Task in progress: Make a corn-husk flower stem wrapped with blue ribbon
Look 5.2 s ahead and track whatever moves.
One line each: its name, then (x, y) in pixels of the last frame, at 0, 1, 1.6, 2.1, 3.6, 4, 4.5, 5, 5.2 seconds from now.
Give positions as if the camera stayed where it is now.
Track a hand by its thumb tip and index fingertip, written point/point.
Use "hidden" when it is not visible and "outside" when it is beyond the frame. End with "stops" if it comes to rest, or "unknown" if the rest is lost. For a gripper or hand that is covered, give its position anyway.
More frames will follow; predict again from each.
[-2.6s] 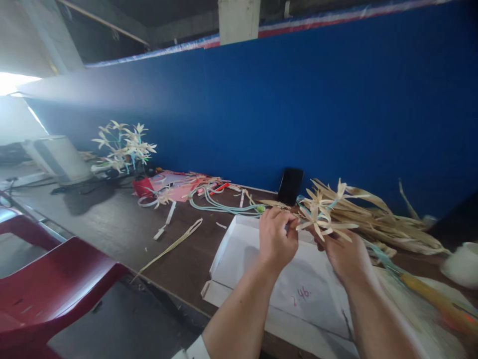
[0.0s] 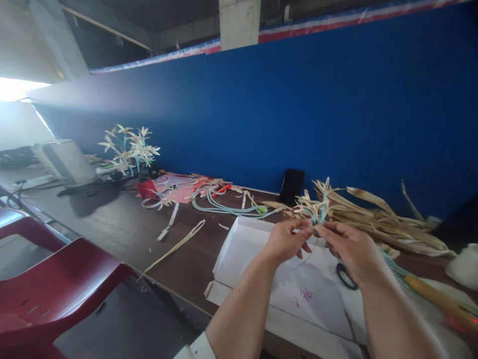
corn-husk flower sprig on wire stem: (315, 215) (305, 217) (304, 215) (302, 215) (297, 208) (295, 206) (302, 208) (297, 204) (297, 205)
light blue ribbon strip: (312, 229) (297, 257) (297, 252) (294, 250) (297, 247) (297, 242) (304, 240) (298, 237) (299, 238)
left hand: (315, 229)/(315, 224) (311, 230)/(307, 234) (308, 226)/(303, 230) (307, 226)/(301, 230) (304, 220)/(298, 226) (300, 218)/(298, 222) (307, 221)/(303, 221) (300, 217)/(299, 220) (301, 217)/(301, 221)
right hand: (316, 224)/(315, 227) (309, 230)/(307, 229) (311, 227)/(303, 224) (307, 231)/(302, 221) (305, 224)/(302, 218) (301, 224)/(300, 219) (305, 224)/(308, 225) (307, 223)/(301, 219) (304, 224)/(298, 221)

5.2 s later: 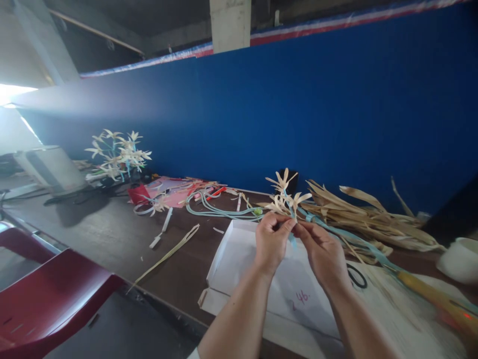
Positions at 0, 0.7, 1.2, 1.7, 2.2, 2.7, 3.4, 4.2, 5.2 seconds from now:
corn-husk flower sprig on wire stem: (290, 207) (291, 208) (287, 209) (291, 211) (290, 212) (291, 213) (287, 213) (296, 216) (296, 219)
light blue ribbon strip: (293, 241) (294, 241) (289, 237) (291, 240) hidden hidden (288, 243) (288, 249) (291, 258)
left hand: (294, 220)/(294, 223) (296, 222)/(293, 223) (291, 220)/(290, 226) (296, 224)/(297, 230) (296, 225)/(298, 229) (300, 225)/(297, 229) (292, 224)/(295, 225) (301, 229)/(293, 236) (299, 234)/(298, 237)
right hand: (297, 227)/(292, 223) (297, 228)/(297, 226) (300, 225)/(293, 221) (299, 228)/(295, 218) (301, 228)/(298, 218) (301, 229)/(299, 217) (296, 230)/(291, 226) (302, 230)/(300, 229) (300, 230)/(297, 231)

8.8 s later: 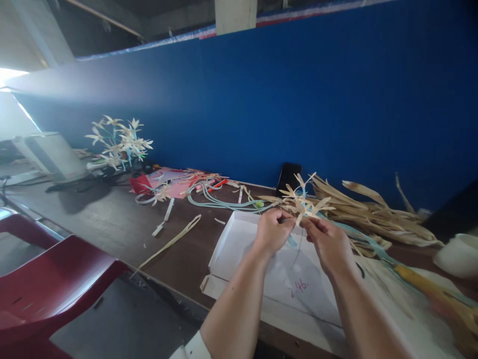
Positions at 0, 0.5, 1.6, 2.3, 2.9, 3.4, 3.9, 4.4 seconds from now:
corn-husk flower sprig on wire stem: (303, 208) (300, 207) (307, 206) (310, 204) stops
light blue ribbon strip: (292, 241) (291, 240) (289, 238) (293, 239) (295, 238) (293, 248) (295, 253) (295, 258)
left hand: (296, 219)/(295, 221) (295, 220)/(294, 223) (297, 219)/(296, 220) (297, 217)/(295, 219) (298, 219)/(298, 220) (304, 223)/(304, 222) (307, 224)/(305, 222) (311, 228)/(309, 224)
right hand: (302, 218)/(299, 217) (301, 217)/(300, 219) (302, 217)/(300, 220) (301, 218)/(302, 220) (301, 220)/(309, 226) (304, 218)/(313, 226) stops

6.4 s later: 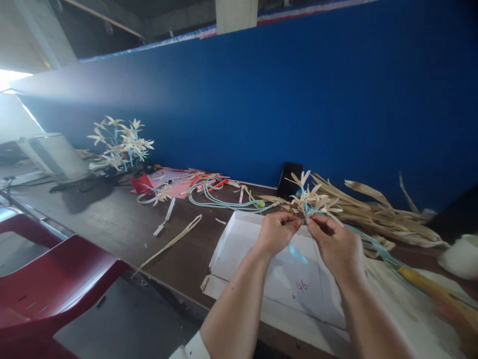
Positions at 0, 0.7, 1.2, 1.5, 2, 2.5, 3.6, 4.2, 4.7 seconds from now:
corn-husk flower sprig on wire stem: (308, 205) (308, 205) (309, 206) (314, 204) (318, 204) (312, 205) (317, 203) (318, 203) (306, 201)
light blue ribbon strip: (296, 253) (294, 255) (294, 248) (298, 250) (301, 249) (297, 252) (298, 250) (299, 225) (296, 252)

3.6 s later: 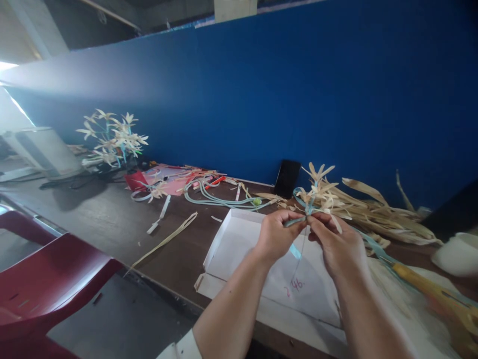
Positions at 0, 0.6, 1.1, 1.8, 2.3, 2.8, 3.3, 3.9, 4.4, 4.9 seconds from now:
corn-husk flower sprig on wire stem: (314, 201) (315, 201) (303, 199) (306, 204) (303, 202) (314, 202) (312, 204) (313, 207) (297, 200) (300, 202)
light blue ribbon strip: (294, 249) (295, 224) (292, 251) (295, 252) (287, 224) (297, 248) (294, 246) (296, 248) stops
left hand: (307, 221)/(305, 218) (305, 225)/(306, 220) (300, 218)/(298, 219) (302, 222)/(303, 221) (297, 219)/(303, 220) (305, 221)/(308, 218) (301, 218)/(303, 220) (297, 219)/(301, 219) (300, 215)/(298, 217) (301, 220)/(301, 221)
right hand: (309, 217)/(309, 216) (308, 219)/(311, 218) (308, 216)/(306, 210) (307, 219)/(304, 215) (303, 219)/(304, 219) (309, 219)/(309, 215) (308, 219)/(306, 218) (304, 221)/(302, 219) (304, 216)/(298, 215) (304, 217)/(300, 214)

